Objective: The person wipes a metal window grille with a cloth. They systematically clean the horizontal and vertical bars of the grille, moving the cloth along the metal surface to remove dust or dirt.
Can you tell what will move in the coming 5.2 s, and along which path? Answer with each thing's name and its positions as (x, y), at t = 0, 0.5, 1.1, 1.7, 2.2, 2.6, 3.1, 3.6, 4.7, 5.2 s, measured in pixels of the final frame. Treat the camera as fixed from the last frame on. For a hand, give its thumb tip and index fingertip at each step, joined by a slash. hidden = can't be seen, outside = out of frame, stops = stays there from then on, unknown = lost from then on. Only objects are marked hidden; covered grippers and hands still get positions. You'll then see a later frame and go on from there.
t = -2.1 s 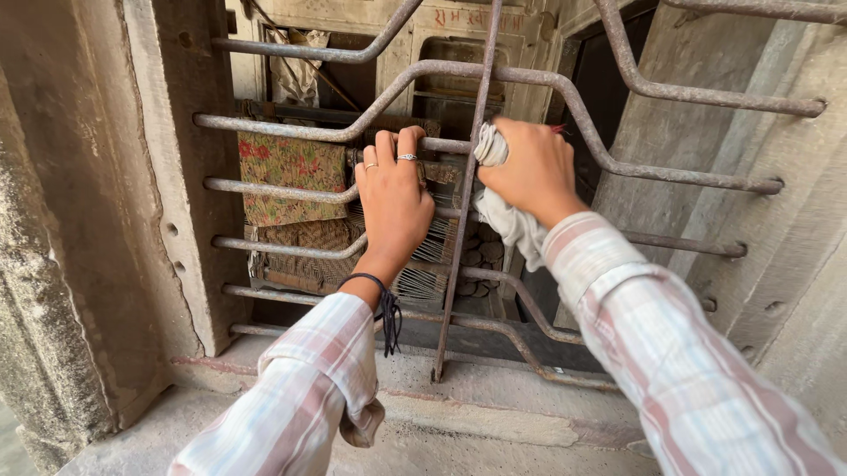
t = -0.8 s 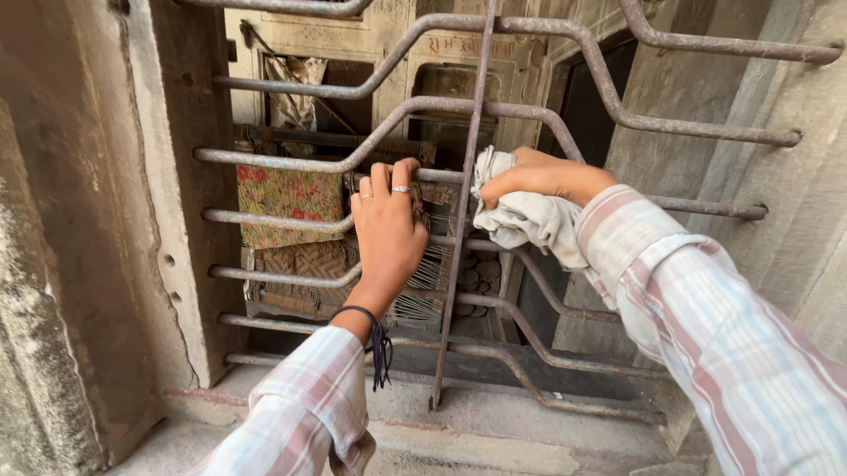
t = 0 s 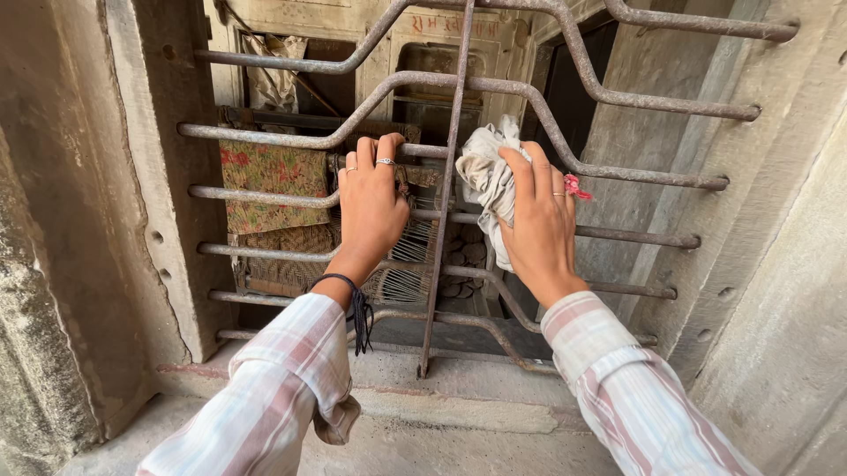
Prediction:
off-white cleaning cloth: (492, 175) (584, 343) (566, 199) (485, 186) (498, 267) (477, 170) (482, 260) (464, 191) (490, 175) (469, 177)
left hand: (388, 196)/(398, 142) (388, 194)/(399, 143) (388, 198)/(399, 147) (389, 199)/(398, 146) (390, 200)/(401, 144) (391, 200)/(403, 144) (391, 204)/(401, 147) (388, 207)/(397, 150) (333, 186)/(351, 138) (365, 160)/(375, 75)
right hand: (499, 215)/(507, 154) (585, 337)/(593, 297) (584, 195)/(600, 137) (465, 220)/(462, 183) (486, 223)/(504, 187) (451, 190)/(439, 114) (471, 239)/(476, 216) (437, 213)/(446, 176) (505, 162)/(496, 120) (478, 122)/(490, 122)

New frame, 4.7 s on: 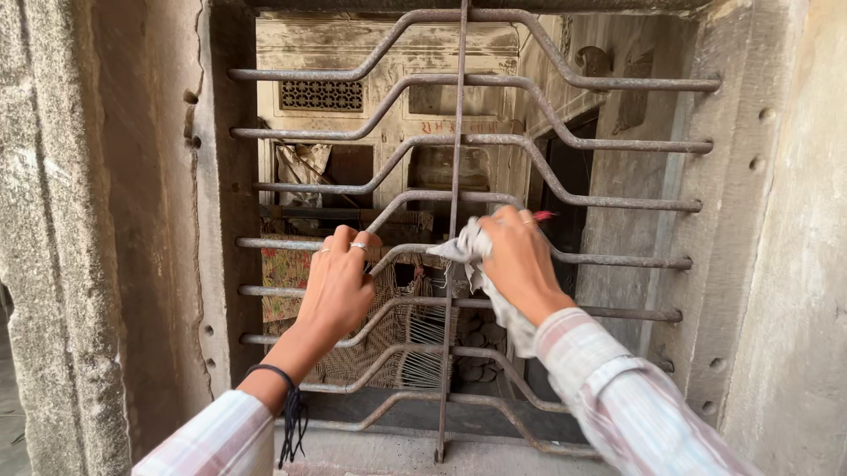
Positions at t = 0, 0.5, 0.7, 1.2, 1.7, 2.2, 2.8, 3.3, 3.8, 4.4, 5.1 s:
off-white cleaning cloth: (480, 264) (467, 263) (471, 262) (507, 270) (461, 261) (514, 245) (478, 314) (541, 273) (509, 346) outside outside
left hand: (358, 281)/(371, 245) (382, 259)/(388, 199) (383, 263)/(389, 194) (385, 258)/(390, 193) (391, 255)/(389, 190) (397, 252)/(387, 189) (396, 254)/(386, 191) (397, 261)/(389, 185) (415, 369)/(415, 358) outside/(439, 363) (317, 411)/(349, 383)
right hand: (491, 254)/(481, 223) (470, 221)/(480, 219) (470, 220)/(475, 209) (505, 226)/(504, 219) (455, 248)/(453, 220) (516, 199)/(512, 174) (474, 333)/(460, 299) (536, 253)/(549, 209) (507, 327)/(491, 292) (530, 351)/(528, 313) outside/(513, 463)

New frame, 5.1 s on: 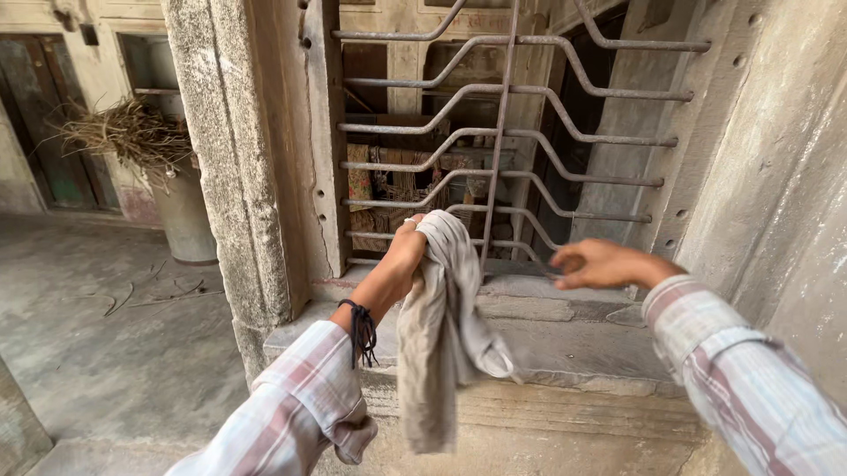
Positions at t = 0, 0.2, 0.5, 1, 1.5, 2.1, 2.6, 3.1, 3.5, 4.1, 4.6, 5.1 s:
off-white cleaning cloth: (441, 297) (436, 257) (455, 268) (443, 220) (500, 112) (488, 161) (464, 178) (414, 238) (504, 112) (478, 154) (493, 114) (493, 182)
left hand: (428, 233)/(444, 219) (427, 213)/(452, 203) (409, 211)/(429, 198) (444, 214)/(438, 216) (431, 173)/(424, 143) (417, 171)/(419, 120) (413, 163)/(420, 127) (411, 168)/(420, 126) (414, 170)/(421, 127) stops
right hand: (553, 289)/(551, 264) (480, 277)/(491, 226) (455, 254)/(462, 239) (443, 230)/(457, 191) (509, 111)/(519, 83) (489, 182)/(475, 162) (486, 159)/(512, 167) (424, 232)/(423, 211) (502, 117)/(489, 92) (490, 168)/(481, 159) (494, 116)/(489, 100) (515, 208)/(490, 181)

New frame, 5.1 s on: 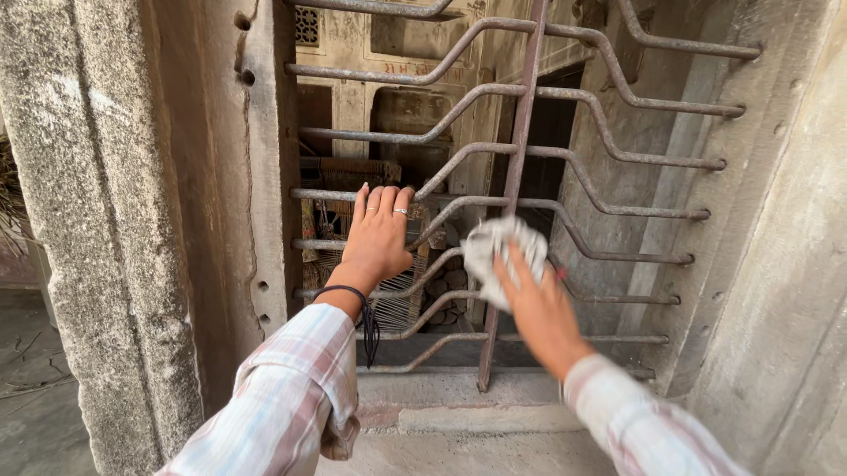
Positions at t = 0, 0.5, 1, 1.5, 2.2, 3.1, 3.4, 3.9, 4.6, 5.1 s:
off-white cleaning cloth: (500, 258) (527, 172) (505, 203) (490, 227) (488, 263) (512, 171) (502, 246) (557, 258) (566, 200) (546, 195)
right hand: (530, 292)/(497, 257) (565, 214)/(527, 170) (516, 243)/(504, 205) (513, 244)/(494, 222) (496, 305)/(487, 273) (525, 212)/(501, 165) (517, 287)/(496, 244) (569, 249)/(561, 223) (580, 197)/(581, 183) (542, 173)/(532, 174)

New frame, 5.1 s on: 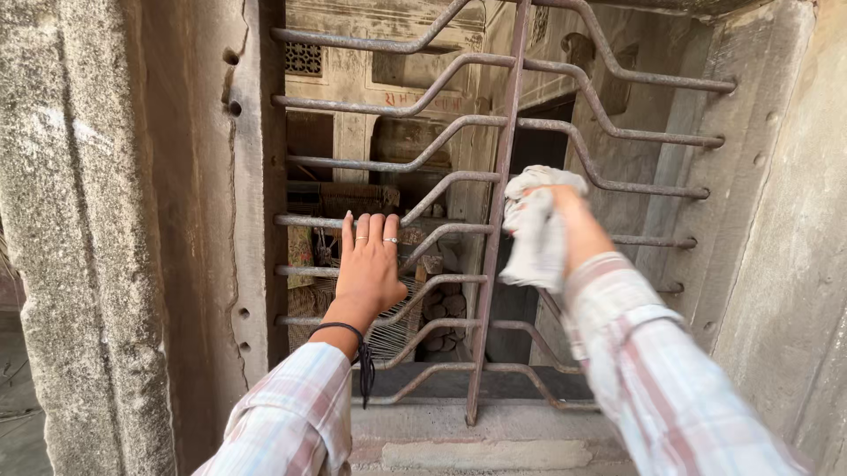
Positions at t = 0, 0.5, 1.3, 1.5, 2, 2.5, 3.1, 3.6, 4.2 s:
off-white cleaning cloth: (535, 222) (544, 288) (484, 210) (480, 207) (477, 211) (486, 244) (516, 206) (492, 264) (496, 204)
right hand: (530, 201)/(521, 202) (566, 295)/(551, 284) (493, 166)/(489, 170) (489, 161)/(491, 163) (486, 193)/(509, 201) (485, 265)/(502, 242) (511, 193)/(534, 181) (487, 296)/(503, 247) (502, 220)/(502, 184)

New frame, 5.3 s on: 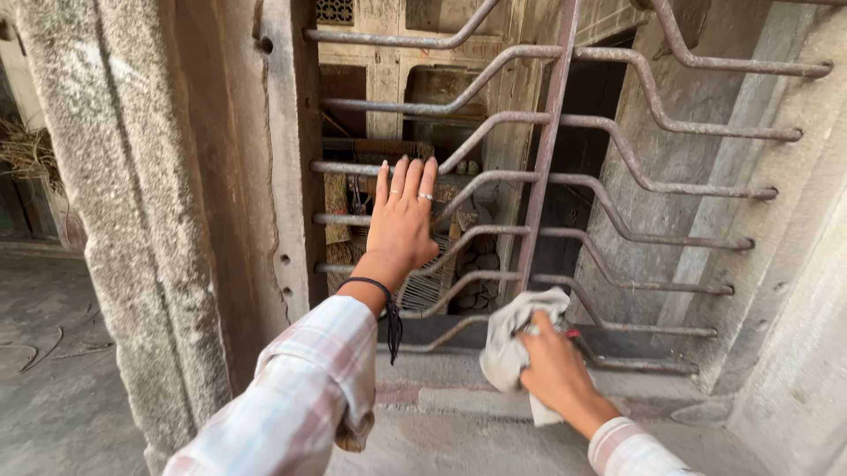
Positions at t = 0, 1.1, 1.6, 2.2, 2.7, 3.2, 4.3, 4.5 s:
off-white cleaning cloth: (513, 341) (493, 227) (519, 189) (497, 190) (463, 216) (520, 193) (500, 196) (516, 193)
left hand: (422, 238)/(427, 160) (503, 225)/(476, 183) (504, 189)/(516, 159) (467, 200)/(478, 167) (444, 254)/(438, 205) (517, 199)/(521, 166) (525, 190)/(531, 174) (503, 191)/(514, 171)
right hand: (535, 371)/(521, 345) (589, 211)/(580, 169) (566, 230)/(564, 177) (571, 222)/(566, 179) (570, 220)/(565, 182) (562, 223)/(566, 181) (556, 232)/(568, 183) (558, 232)/(567, 185)

